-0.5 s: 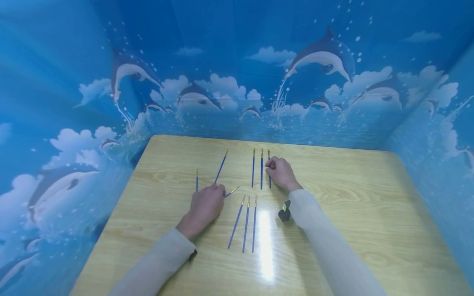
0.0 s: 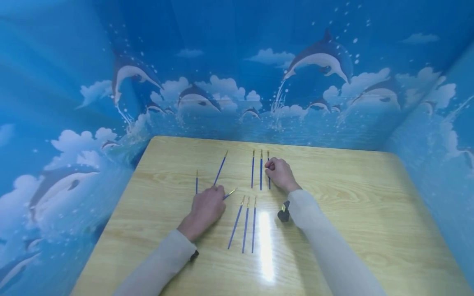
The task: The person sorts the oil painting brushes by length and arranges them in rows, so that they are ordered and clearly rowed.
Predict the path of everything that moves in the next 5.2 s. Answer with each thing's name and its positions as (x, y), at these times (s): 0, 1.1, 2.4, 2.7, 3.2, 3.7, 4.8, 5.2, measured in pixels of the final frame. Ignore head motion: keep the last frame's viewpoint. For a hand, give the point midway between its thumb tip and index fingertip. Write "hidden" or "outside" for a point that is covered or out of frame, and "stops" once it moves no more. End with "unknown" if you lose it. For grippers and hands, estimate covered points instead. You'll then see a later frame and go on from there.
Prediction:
thin blue paintbrush: (220, 201) (260, 227) stops
thin blue paintbrush: (197, 190) (197, 190) (197, 190) (196, 191) (195, 192) (185, 187) (202, 195) (221, 218)
left hand: (220, 200) (264, 217) (238, 195) (211, 185) (197, 185) (185, 183) (203, 196) (224, 207)

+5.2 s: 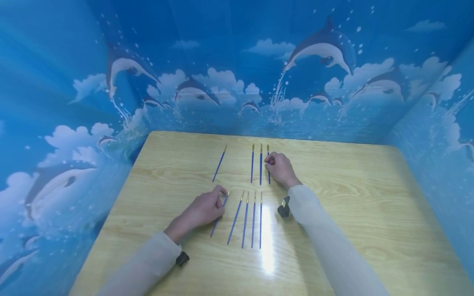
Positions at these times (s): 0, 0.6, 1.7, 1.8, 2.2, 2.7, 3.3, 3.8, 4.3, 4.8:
thin blue paintbrush: (220, 214) (230, 220) (232, 220) stops
left hand: (224, 203) (236, 214) (235, 219) (236, 219) (236, 217) (233, 214) (232, 212) (227, 167) (228, 154) (224, 156)

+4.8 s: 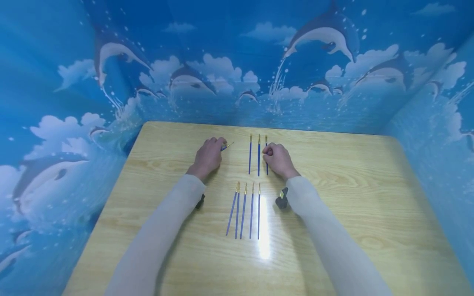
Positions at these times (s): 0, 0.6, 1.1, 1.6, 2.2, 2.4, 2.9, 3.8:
thin blue paintbrush: (220, 151) (219, 153) (225, 161) (242, 185) (270, 215) stops
left hand: (221, 148) (220, 152) (229, 160) (253, 186) (274, 209) (274, 209) (270, 207) (230, 201)

